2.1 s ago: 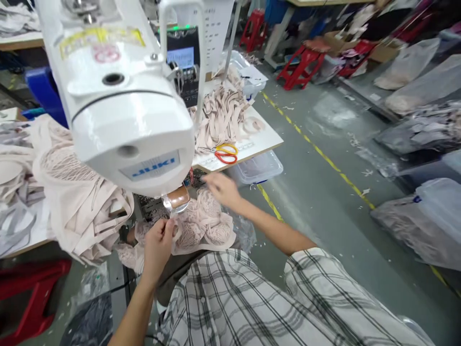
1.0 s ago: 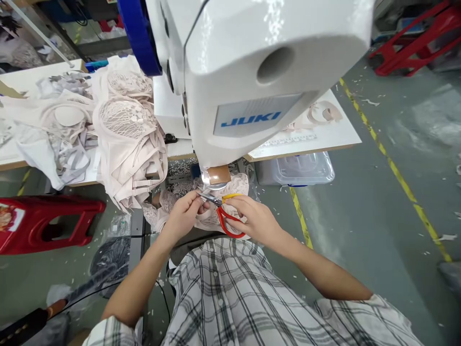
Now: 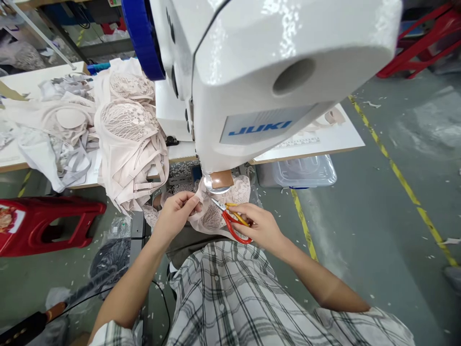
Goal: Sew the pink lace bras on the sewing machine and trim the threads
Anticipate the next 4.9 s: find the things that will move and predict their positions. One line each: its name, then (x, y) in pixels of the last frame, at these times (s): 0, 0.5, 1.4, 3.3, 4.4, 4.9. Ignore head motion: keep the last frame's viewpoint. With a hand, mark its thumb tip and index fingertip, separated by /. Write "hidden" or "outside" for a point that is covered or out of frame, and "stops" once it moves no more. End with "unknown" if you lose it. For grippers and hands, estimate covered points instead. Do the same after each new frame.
red and yellow scissors: (232, 219) (277, 148) (286, 144) stops
pink lace bra: (218, 211) (231, 212) (245, 196) (229, 194) (221, 197) (237, 199)
left hand: (198, 196)/(200, 207) (193, 195)/(199, 192) (225, 190)/(222, 181) (212, 182)/(212, 182) (197, 180)/(201, 183) (232, 214)/(223, 194)
right hand: (235, 222)/(228, 211) (277, 150)/(277, 144) (234, 164)/(238, 163) (226, 159)/(223, 161) (227, 162)/(221, 158) (248, 203)/(245, 201)

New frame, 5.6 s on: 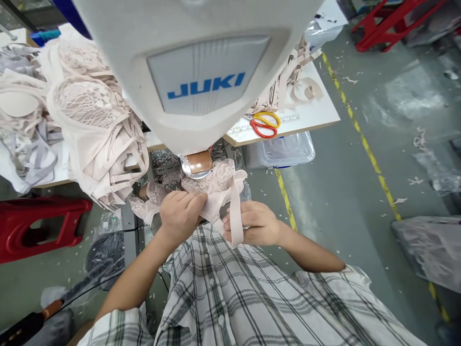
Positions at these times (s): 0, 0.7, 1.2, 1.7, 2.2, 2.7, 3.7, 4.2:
pink lace bra: (216, 188) (212, 202) (213, 201) (234, 208) (221, 208) (237, 216) (217, 216) (227, 207)
left hand: (200, 201)/(204, 200) (202, 216)/(207, 220) (191, 210)/(196, 213) (238, 206)/(227, 212) (205, 187)/(203, 200) (235, 209)/(218, 220) (208, 197)/(200, 212) (207, 203)/(205, 190)
right hand: (227, 235)/(221, 233) (241, 181)/(232, 175) (254, 187)/(252, 186) (239, 146)/(233, 142) (275, 48)/(266, 64) (258, 151)/(252, 158) (217, 194)/(210, 197) (213, 172)/(208, 178)

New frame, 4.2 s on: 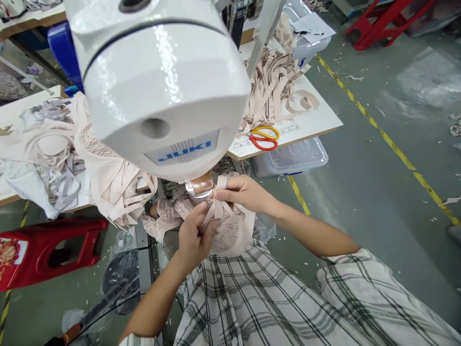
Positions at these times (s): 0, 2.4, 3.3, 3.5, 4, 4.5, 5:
pink lace bra: (230, 227) (219, 208) (221, 199) (220, 200) (218, 200) (221, 198) (225, 197)
left hand: (211, 223)/(209, 210) (201, 187)/(204, 182) (196, 195)/(199, 192) (195, 196)/(198, 194) (190, 197)/(184, 183) (196, 201)/(195, 189) (212, 205)/(209, 185)
right hand: (214, 194)/(210, 199) (199, 157)/(203, 157) (198, 156)/(199, 154) (198, 156)/(199, 155) (196, 156)/(197, 157) (207, 161)/(209, 165) (205, 159)/(203, 162)

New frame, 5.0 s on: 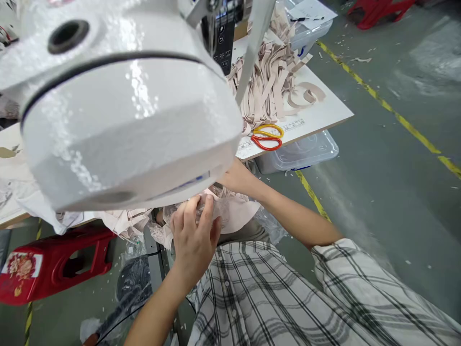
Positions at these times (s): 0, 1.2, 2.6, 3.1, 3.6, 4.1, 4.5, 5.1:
pink lace bra: (229, 210) (230, 206) (216, 208) (211, 210) (232, 222) (244, 220) (238, 229) (222, 243)
right hand: (205, 170)/(204, 172) (202, 164)/(200, 164) (210, 190)/(217, 185) (210, 195)/(218, 186) (224, 212)/(220, 206) (242, 226)/(242, 229) (250, 234)/(251, 245) (247, 239)/(245, 242)

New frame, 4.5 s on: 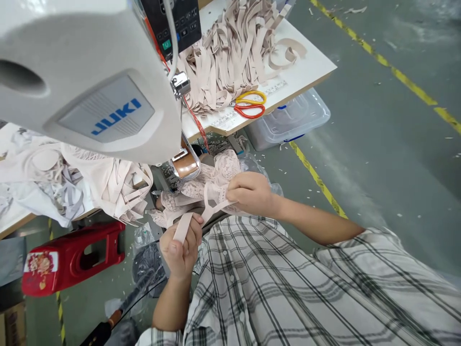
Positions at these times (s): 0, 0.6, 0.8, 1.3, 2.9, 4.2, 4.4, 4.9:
pink lace bra: (216, 187) (207, 205) (199, 203) (196, 204) (189, 200) (191, 194) (193, 190) (203, 182)
left hand: (177, 239)/(185, 255) (1, 230)/(4, 235) (13, 236)/(22, 238) (199, 208)/(195, 221) (183, 208)/(188, 218) (203, 204)/(207, 207) (203, 202)/(205, 205) (201, 193)/(204, 197)
right hand: (229, 191)/(231, 201) (232, 201)/(232, 206) (241, 181)/(241, 180) (197, 203)/(198, 201) (211, 187)/(214, 184) (208, 200)/(206, 204) (208, 200)/(207, 202) (211, 190)/(208, 191)

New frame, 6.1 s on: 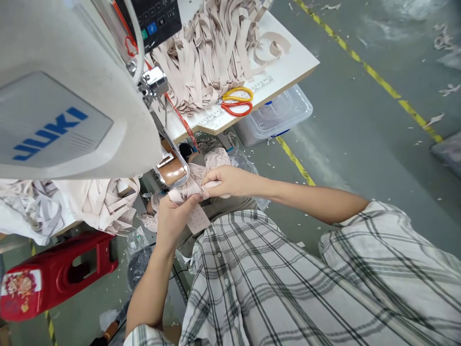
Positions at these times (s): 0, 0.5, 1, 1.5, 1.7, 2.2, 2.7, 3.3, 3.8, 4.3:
pink lace bra: (200, 187) (195, 191) (167, 200) (176, 182) (175, 180) (179, 179) (175, 181) (182, 183) (189, 181) (188, 180)
left hand: (200, 194)/(199, 198) (197, 192)/(196, 193) (129, 258)/(102, 208) (180, 200)/(174, 178) (180, 197)/(173, 173) (177, 194)/(175, 171) (171, 201)/(174, 178) (179, 193)/(168, 173) (179, 191)/(166, 171) (180, 189)/(168, 168)
right hand: (204, 194)/(204, 195) (203, 190)/(204, 195) (180, 185)/(179, 191) (176, 170)/(186, 172) (175, 168)/(170, 167) (177, 163)/(175, 166) (185, 167)/(176, 171) (159, 148)/(147, 136) unknown

